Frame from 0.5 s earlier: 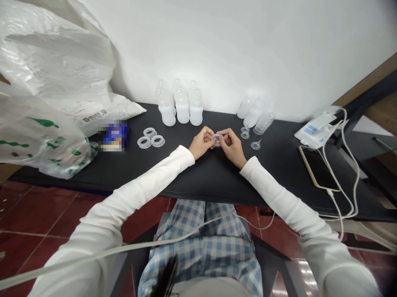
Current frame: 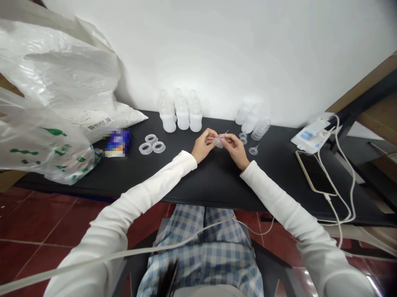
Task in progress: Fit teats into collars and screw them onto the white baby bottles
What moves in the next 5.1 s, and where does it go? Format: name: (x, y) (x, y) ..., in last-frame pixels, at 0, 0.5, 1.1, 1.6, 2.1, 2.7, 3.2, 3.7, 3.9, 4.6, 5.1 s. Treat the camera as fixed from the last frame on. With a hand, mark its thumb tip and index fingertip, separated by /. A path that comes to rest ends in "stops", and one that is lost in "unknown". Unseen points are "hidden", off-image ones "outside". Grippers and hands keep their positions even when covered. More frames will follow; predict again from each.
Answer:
translucent screw collar: (218, 143) (256, 134) (253, 130) (222, 138) (221, 141) stops
clear silicone teat: (222, 136) (264, 133) (259, 130) (227, 140) stops
white baby bottle: (250, 122) (250, 121) (227, 123) (209, 138) (208, 142) stops
left hand: (220, 141)/(216, 137) (250, 128)/(245, 118) (230, 131)/(224, 121) (211, 145)/(212, 130) (211, 146)/(209, 137) (211, 146)/(209, 132) (211, 142)/(209, 137) (212, 147)/(210, 131) (212, 147)/(210, 131) (212, 139)/(210, 138) (212, 149)/(212, 132)
right hand: (221, 139)/(222, 137) (262, 126)/(264, 125) (253, 126)/(254, 123) (225, 142)/(226, 138) (226, 143)/(223, 143) (225, 144)/(223, 138) (228, 142)/(224, 145) (225, 142)/(225, 137) (223, 145)/(224, 137) (227, 144)/(224, 145) (224, 143)/(226, 133)

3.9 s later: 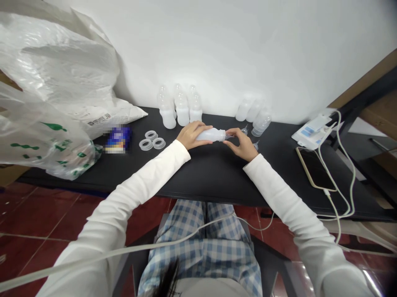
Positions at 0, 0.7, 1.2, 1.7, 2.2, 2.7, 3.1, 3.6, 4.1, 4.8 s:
translucent screw collar: (222, 135) (223, 136) (224, 137) (223, 138) (226, 139) (228, 141) (225, 133) (223, 133) (220, 128) (228, 140)
clear silicone teat: (228, 135) (229, 136) (229, 137) (228, 138) (231, 140) (231, 136) (231, 133) (229, 133) (226, 127) (233, 140)
white baby bottle: (209, 135) (209, 138) (210, 136) (210, 137) (214, 138) (217, 139) (212, 132) (211, 133) (207, 130) (214, 141)
clear bottle cap: (264, 123) (264, 123) (264, 123) (264, 123) (264, 123) (264, 123) (264, 123) (265, 123) (252, 121) (236, 140)
left hand: (212, 143)/(211, 127) (212, 135)/(210, 135) (212, 145)/(213, 128) (211, 145)/(213, 127) (214, 145)/(217, 131) (210, 138)/(220, 137) (212, 139)/(213, 127) (214, 142)/(211, 125) (212, 137)/(208, 123) (220, 142)/(217, 139)
right hand: (223, 141)/(225, 133) (227, 140)/(224, 141) (225, 139)/(226, 129) (221, 145)/(222, 133) (226, 142)/(226, 140) (230, 137)/(230, 148) (241, 125)/(231, 138) (264, 124)/(266, 118) (259, 116)/(258, 109) (233, 134)/(231, 135)

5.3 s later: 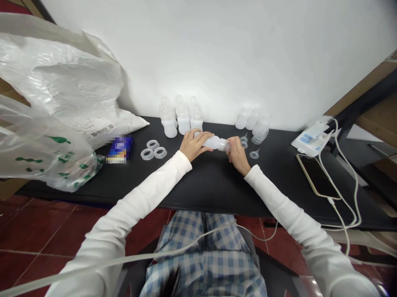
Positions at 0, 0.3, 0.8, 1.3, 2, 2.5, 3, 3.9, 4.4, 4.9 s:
translucent screw collar: (222, 144) (195, 117) stops
clear silicone teat: (227, 146) (195, 109) stops
white baby bottle: (210, 142) (194, 131) (190, 129) stops
clear bottle cap: (230, 146) (195, 107) (190, 106) (192, 109) stops
translucent screw collar: (160, 153) (160, 153) (160, 153) (160, 153) (207, 143) (216, 142) (223, 147) stops
clear silicone teat: (244, 145) (243, 144) (240, 142) (238, 140) (228, 143) (228, 143) (225, 147) (221, 150) stops
left hand: (213, 150)/(211, 135) (200, 138)/(189, 130) (194, 134)/(183, 129) (188, 145)/(184, 138) (207, 148)/(204, 138) (213, 134)/(213, 140) (224, 146)/(221, 143) (225, 148)/(220, 148) (223, 147)/(217, 145) (222, 149)/(216, 145)
right hand: (231, 139)/(228, 143) (233, 142)/(233, 144) (239, 146)/(241, 144) (240, 142)/(237, 140) (229, 141)/(229, 138) (229, 141)/(229, 139) (223, 146)/(225, 140) (219, 148)/(221, 143) (220, 146)/(225, 143) (219, 147)/(224, 147)

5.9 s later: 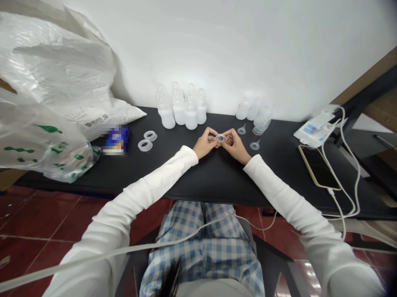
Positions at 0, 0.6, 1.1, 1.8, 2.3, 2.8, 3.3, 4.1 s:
translucent screw collar: (221, 139) (221, 140) (222, 140) (221, 141) (220, 137) (221, 140) (219, 138) (234, 136)
clear silicone teat: (221, 138) (221, 139) (222, 139) (221, 139) (220, 136) (222, 139) (222, 133) (240, 132)
left hand: (222, 140)/(216, 136) (222, 141)/(217, 137) (224, 141)/(216, 138) (224, 139)/(218, 140) (222, 140)/(216, 136) (222, 141)/(216, 139) (221, 137)/(215, 135) (220, 133)/(223, 128)
right hand: (217, 141)/(223, 137) (216, 141)/(224, 138) (217, 140)/(225, 138) (218, 137)/(226, 139) (218, 139)/(223, 135) (217, 140)/(224, 137) (223, 135)/(226, 131) (239, 126)/(242, 135)

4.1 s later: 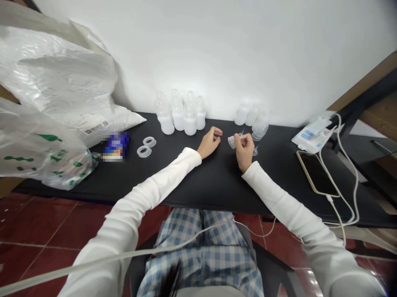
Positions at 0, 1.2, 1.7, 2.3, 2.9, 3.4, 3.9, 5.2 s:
translucent screw collar: (232, 142) (239, 140) (239, 138) (230, 135) (225, 139) (225, 144) (224, 145) (221, 136)
clear silicone teat: (238, 139) (246, 139) (245, 138) (236, 136) (230, 140) (230, 146) (229, 147) (227, 138)
white baby bottle: (241, 115) (241, 117) (222, 135) (213, 136) (210, 139) (211, 141) (211, 140) (206, 134)
left hand: (219, 139)/(221, 134) (244, 124)/(237, 119) (222, 145)/(215, 136) (209, 142)/(205, 130) (207, 131)/(201, 137) (208, 132)/(203, 137) (209, 132)/(206, 133) (202, 129)/(200, 126)
right hand: (236, 133)/(239, 142) (247, 131)/(246, 139) (246, 132)/(245, 137) (235, 135)/(234, 133) (226, 142)/(229, 137) (229, 138)/(228, 136) (224, 142)/(227, 148) (260, 128)/(264, 123)

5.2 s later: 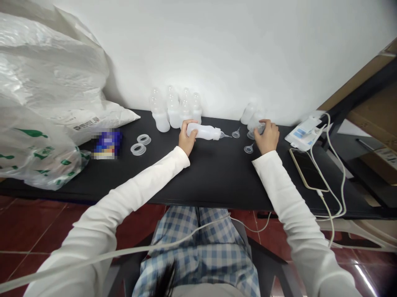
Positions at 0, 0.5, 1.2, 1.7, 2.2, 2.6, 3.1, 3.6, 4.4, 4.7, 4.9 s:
translucent screw collar: (218, 134) (217, 133) (225, 143) (228, 142) (222, 137) (167, 117) (171, 112) stops
clear silicone teat: (223, 135) (222, 134) (231, 144) (229, 140) (227, 137) (163, 112) (170, 104) stops
white baby bottle: (202, 131) (201, 131) (211, 143) (213, 142) (207, 139) (174, 127) stops
clear bottle cap: (259, 128) (236, 133) (233, 144) (236, 142) (229, 137) (162, 110) (170, 102) stops
translucent screw collar: (138, 149) (138, 149) (138, 149) (138, 149) (138, 149) (138, 149) (138, 149) (137, 148) (210, 137) stops
clear silicone teat: (236, 134) (236, 134) (236, 134) (236, 134) (236, 134) (236, 134) (236, 134) (237, 132) (227, 134) (222, 138) (217, 143)
left hand: (198, 126)/(196, 123) (195, 123)/(195, 124) (210, 128)/(205, 138) (216, 150)/(209, 134) (207, 146)/(206, 133) (181, 132)/(168, 128) (174, 134)/(165, 124) (153, 149)/(145, 144) (207, 123)/(211, 133) (203, 126)/(206, 134) (206, 126)/(206, 134)
right hand: (255, 126)/(259, 122) (234, 136)/(241, 129) (230, 143)/(233, 140) (239, 134)/(234, 136) (237, 135)/(233, 131) (227, 139)/(225, 137) (228, 140)/(227, 132) (229, 139)/(230, 133) (230, 133)/(226, 132) (226, 139)/(223, 135) (221, 141)/(218, 139)

